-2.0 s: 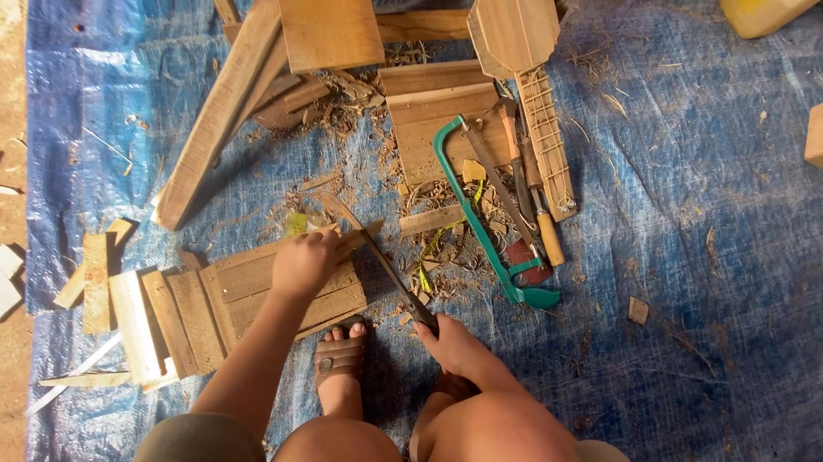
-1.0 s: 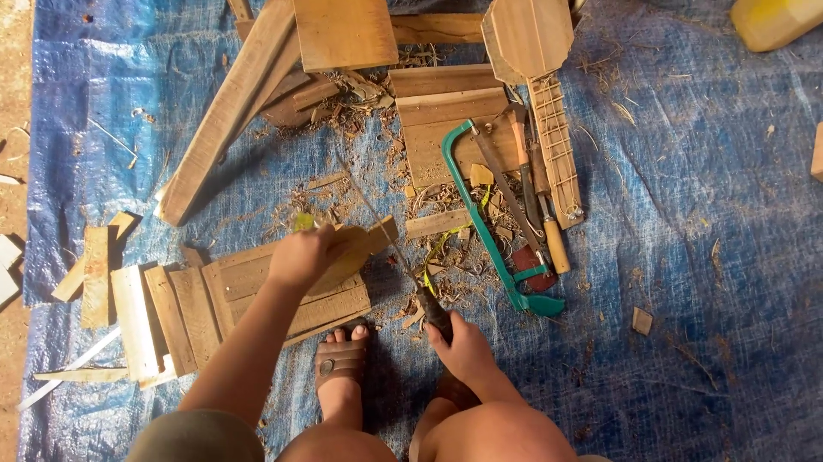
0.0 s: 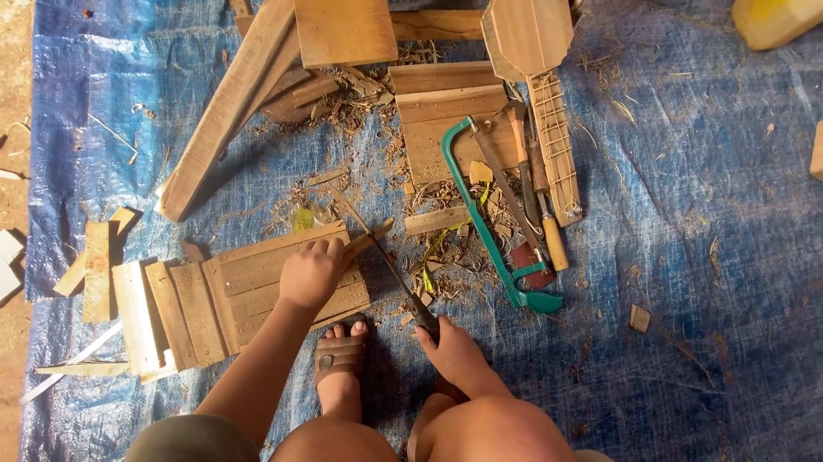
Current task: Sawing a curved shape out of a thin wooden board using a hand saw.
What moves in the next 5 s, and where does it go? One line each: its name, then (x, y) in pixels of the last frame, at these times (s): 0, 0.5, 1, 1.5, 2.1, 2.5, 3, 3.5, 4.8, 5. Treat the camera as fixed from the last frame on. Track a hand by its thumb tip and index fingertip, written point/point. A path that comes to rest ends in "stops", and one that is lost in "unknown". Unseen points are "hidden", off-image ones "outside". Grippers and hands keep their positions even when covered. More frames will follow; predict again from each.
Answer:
curved billhook knife with dark handle: (395, 272) (398, 265) (396, 267) (392, 267) (393, 260) (410, 219) (393, 260) (390, 258) stops
left hand: (346, 252)/(330, 249) (346, 252)/(334, 254) (352, 253)/(333, 254) (343, 251)/(331, 246) (350, 253)/(334, 256) (355, 251)/(337, 256) (357, 242)/(348, 243) (339, 252)/(319, 256) (343, 253)/(325, 257) (345, 252)/(329, 256)
right hand: (419, 331)/(435, 342) (432, 324)/(436, 334) (423, 352)/(433, 343) (421, 341)/(430, 338) (429, 339)/(430, 329) (432, 314)/(446, 306) (422, 307)/(431, 328) (421, 312)/(422, 320) (405, 328)/(419, 330) (410, 327)/(420, 329)

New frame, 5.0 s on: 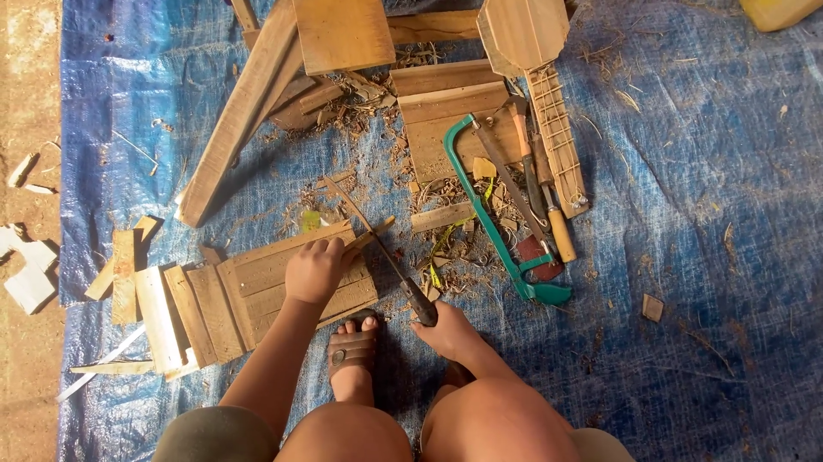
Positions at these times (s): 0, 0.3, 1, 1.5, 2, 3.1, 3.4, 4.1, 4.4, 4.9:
curved billhook knife with dark handle: (390, 257) (391, 251) (390, 250) (399, 246) (407, 235) (387, 260) (388, 257) (385, 244) (378, 261) (384, 259)
thin round wooden board with short neck: (348, 249) (348, 247) (350, 249) (356, 252) (332, 256) (341, 247) (339, 249) (347, 251) (341, 261) (345, 258)
left hand: (349, 252)/(334, 256) (353, 250)/(332, 252) (353, 244)/(333, 242) (358, 234)/(335, 240) (336, 247)/(317, 243) (339, 248)/(326, 249) (340, 253)/(323, 255) (347, 254)/(332, 259) (344, 261)/(325, 271) (349, 258)/(330, 263)
right hand: (416, 323)/(426, 325) (425, 316)/(435, 315) (416, 318)/(425, 321) (426, 313)/(432, 314) (427, 316)/(436, 307) (418, 308)/(425, 313) (415, 313)/(422, 318) (418, 303)/(426, 313) (417, 314)/(426, 323) (410, 337)/(418, 329)

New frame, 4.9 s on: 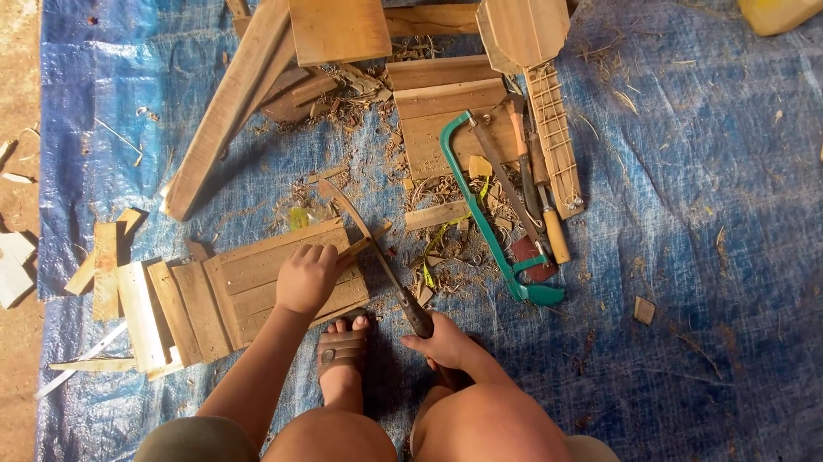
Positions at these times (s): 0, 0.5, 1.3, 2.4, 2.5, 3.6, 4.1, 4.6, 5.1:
curved billhook knife with dark handle: (382, 259) (386, 262) (393, 251) (404, 225) (410, 218) (407, 230) (398, 264) stops
thin round wooden board with short neck: (342, 258) (343, 259) (348, 249) (361, 250) (361, 249) (346, 250) stops
left hand: (346, 258)/(326, 263) (349, 258)/(327, 263) (358, 244)/(335, 246) (361, 253)/(346, 260) (362, 252)/(345, 257) (349, 248)/(331, 254) stops
right hand: (407, 339)/(415, 331) (417, 342)/(415, 331) (421, 327)/(422, 318) (438, 320)/(448, 310) (443, 311)/(453, 305) (442, 305)/(440, 308) (429, 316)/(436, 328) (427, 320)/(426, 329) (420, 342)/(431, 344)

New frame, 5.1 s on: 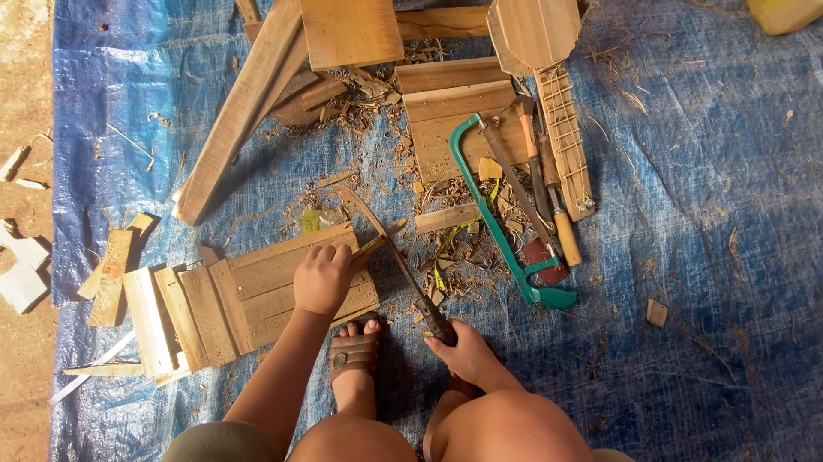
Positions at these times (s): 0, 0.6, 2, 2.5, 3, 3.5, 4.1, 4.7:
curved billhook knife with dark handle: (403, 264) (423, 207) (400, 266) (398, 261) (400, 265) (402, 266) (424, 246) (415, 255)
thin round wooden board with short neck: (356, 257) (354, 247) (350, 257) (351, 252) (353, 252) (349, 261) (339, 273) (338, 277)
left hand: (360, 254)/(343, 260) (362, 247)/(339, 251) (351, 254)/(335, 258) (355, 246)/(334, 252) (355, 247)/(326, 254) (342, 241)/(317, 245) (323, 254)/(307, 251) (347, 325)/(351, 271)
right hand: (429, 343)/(440, 346) (446, 309)/(457, 305) (430, 331)/(437, 338) (429, 331)/(431, 338) (428, 329)/(442, 329) (431, 327)/(439, 325) (444, 325)/(449, 320) (439, 339)/(446, 340)

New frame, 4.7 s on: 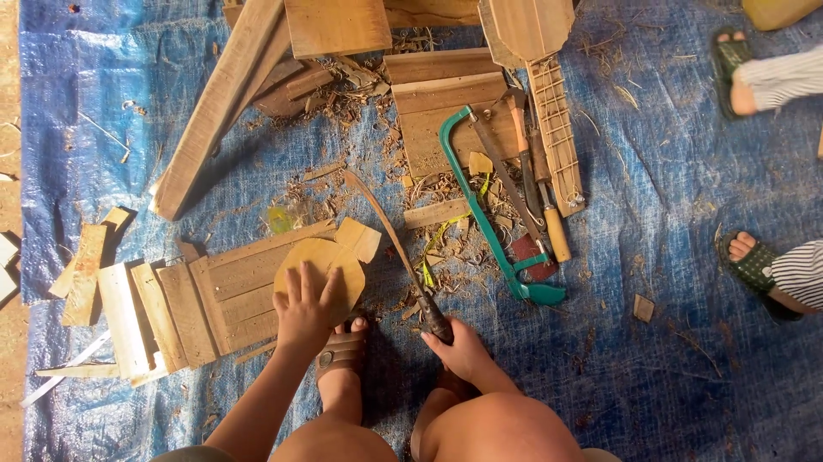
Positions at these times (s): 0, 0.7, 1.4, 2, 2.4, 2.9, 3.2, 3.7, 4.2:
curved billhook knife with dark handle: (401, 252) (381, 254) (367, 268) (362, 267) (363, 265) (362, 275) (360, 273) (370, 261) (364, 270)
thin round wooden board with short neck: (323, 273) (317, 264) (331, 248) (327, 250) (323, 251) (319, 251) (318, 251) (323, 237) (318, 242)
left hand: (333, 323)/(336, 268) (327, 264)/(306, 262) (337, 244)/(325, 217) (325, 258)/(312, 254) (314, 253)/(297, 252) (321, 243)/(302, 228) (316, 251)/(290, 242) (324, 240)/(305, 233) (323, 249)/(306, 247)
right hand: (426, 336)/(433, 337) (413, 338)/(419, 337) (397, 336)/(402, 342) (398, 328)/(406, 328) (462, 337)/(409, 344) (402, 334)/(408, 334) (401, 329)/(410, 332) stops

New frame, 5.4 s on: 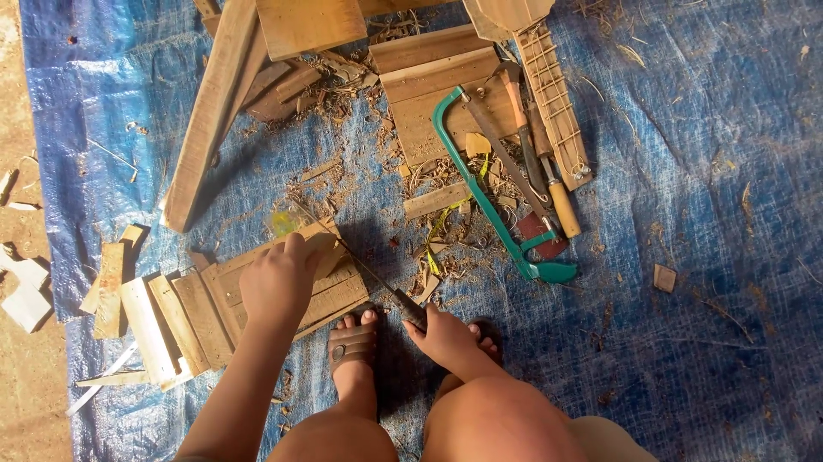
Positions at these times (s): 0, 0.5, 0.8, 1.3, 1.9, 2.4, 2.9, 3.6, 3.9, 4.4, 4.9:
curved billhook knife with dark handle: (368, 268) (381, 255) (382, 260) (372, 259) (364, 270) (362, 266) (372, 199) (367, 264) (372, 200) (367, 261) (364, 217)
thin round wooden board with short neck: (318, 254) (309, 257) (311, 268) (310, 272) (320, 269) (315, 271) (325, 265) (316, 276) (323, 270) (322, 267) (315, 265)
left hand: (320, 256)/(296, 260) (310, 257)/(278, 271) (311, 269)/(282, 281) (312, 275)/(284, 284) (314, 282)/(300, 276) (307, 276)/(293, 281) (324, 273)/(309, 278) (323, 273)/(301, 282) (325, 271)/(306, 283) (324, 276)/(309, 282) (318, 271)/(298, 282)
right hand: (411, 324)/(429, 317) (420, 319)/(425, 317) (419, 323)/(419, 324) (414, 325)/(416, 325) (409, 328)/(419, 332) (409, 322)/(420, 324) (424, 299)/(438, 290) (409, 326)/(414, 332) (413, 295)/(421, 292) (405, 319)/(413, 322) (405, 294)/(414, 299)

